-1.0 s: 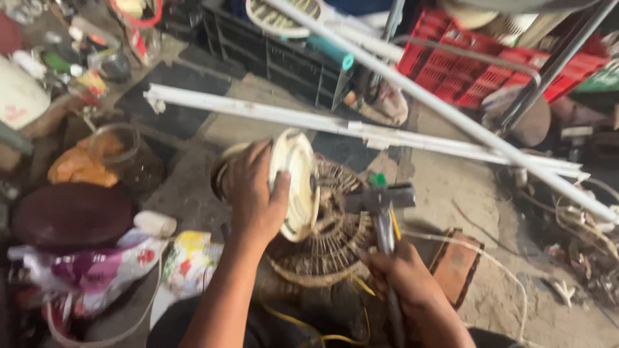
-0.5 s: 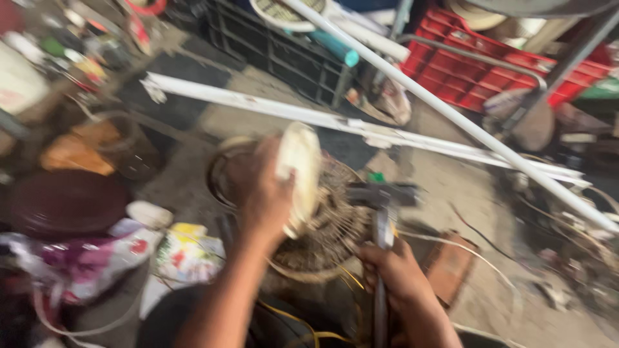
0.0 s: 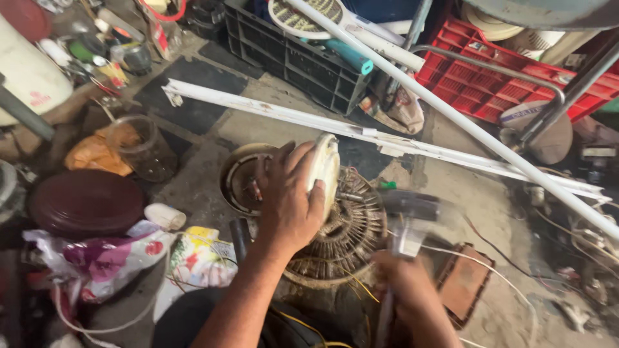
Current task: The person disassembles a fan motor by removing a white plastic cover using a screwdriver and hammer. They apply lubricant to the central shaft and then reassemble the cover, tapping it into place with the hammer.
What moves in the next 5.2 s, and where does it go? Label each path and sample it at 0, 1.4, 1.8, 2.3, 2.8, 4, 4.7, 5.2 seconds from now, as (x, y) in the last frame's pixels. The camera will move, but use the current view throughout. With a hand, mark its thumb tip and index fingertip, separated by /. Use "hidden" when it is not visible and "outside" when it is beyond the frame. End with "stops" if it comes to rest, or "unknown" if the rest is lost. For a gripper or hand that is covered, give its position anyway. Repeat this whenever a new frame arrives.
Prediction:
fan motor with white cover: (315, 184) (303, 180) (291, 177) (296, 170) (291, 168) (295, 166) (293, 165) (298, 164)
metal hammer: (402, 251) (470, 251) (391, 235) (391, 231) (384, 235) (376, 242) (402, 227) (380, 227)
left hand: (312, 179)/(301, 146) (305, 178)/(291, 145) (296, 173)/(283, 141) (301, 165)/(289, 139) (294, 167)/(282, 139) (295, 169)/(284, 142) (294, 169)/(281, 142) (300, 170)/(291, 144)
right hand: (402, 253)/(401, 257) (441, 241)/(444, 238) (377, 251)/(380, 244) (380, 242)/(387, 247) (372, 247)/(375, 245) (366, 249)/(372, 248) (389, 228)/(394, 225) (370, 233)/(373, 229)

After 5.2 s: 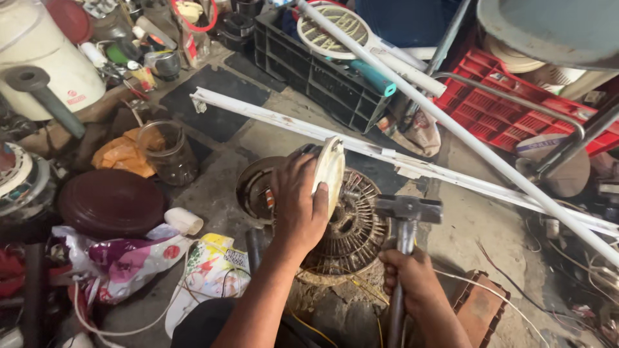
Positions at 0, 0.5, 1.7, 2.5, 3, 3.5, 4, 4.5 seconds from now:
fan motor with white cover: (322, 181) (332, 194) (364, 212) (358, 199) (354, 196) (353, 202) (347, 191) (344, 215)
metal hammer: (404, 251) (417, 264) (414, 268) (414, 268) (414, 268) (414, 268) (414, 268) hidden
left hand: (323, 186)/(316, 161) (334, 205)/(324, 193) (371, 239)/(346, 182) (363, 217)/(339, 178) (361, 218)/(336, 172) (362, 233)/(326, 175) (309, 195)/(311, 181) (293, 195)/(303, 197)
right hand: (384, 254)/(387, 250) (403, 263)/(418, 255) (351, 249)/(356, 237) (368, 229)/(355, 230) (376, 241)/(367, 234) (399, 209)/(406, 185) (377, 219)/(394, 204) (365, 255)/(379, 232)

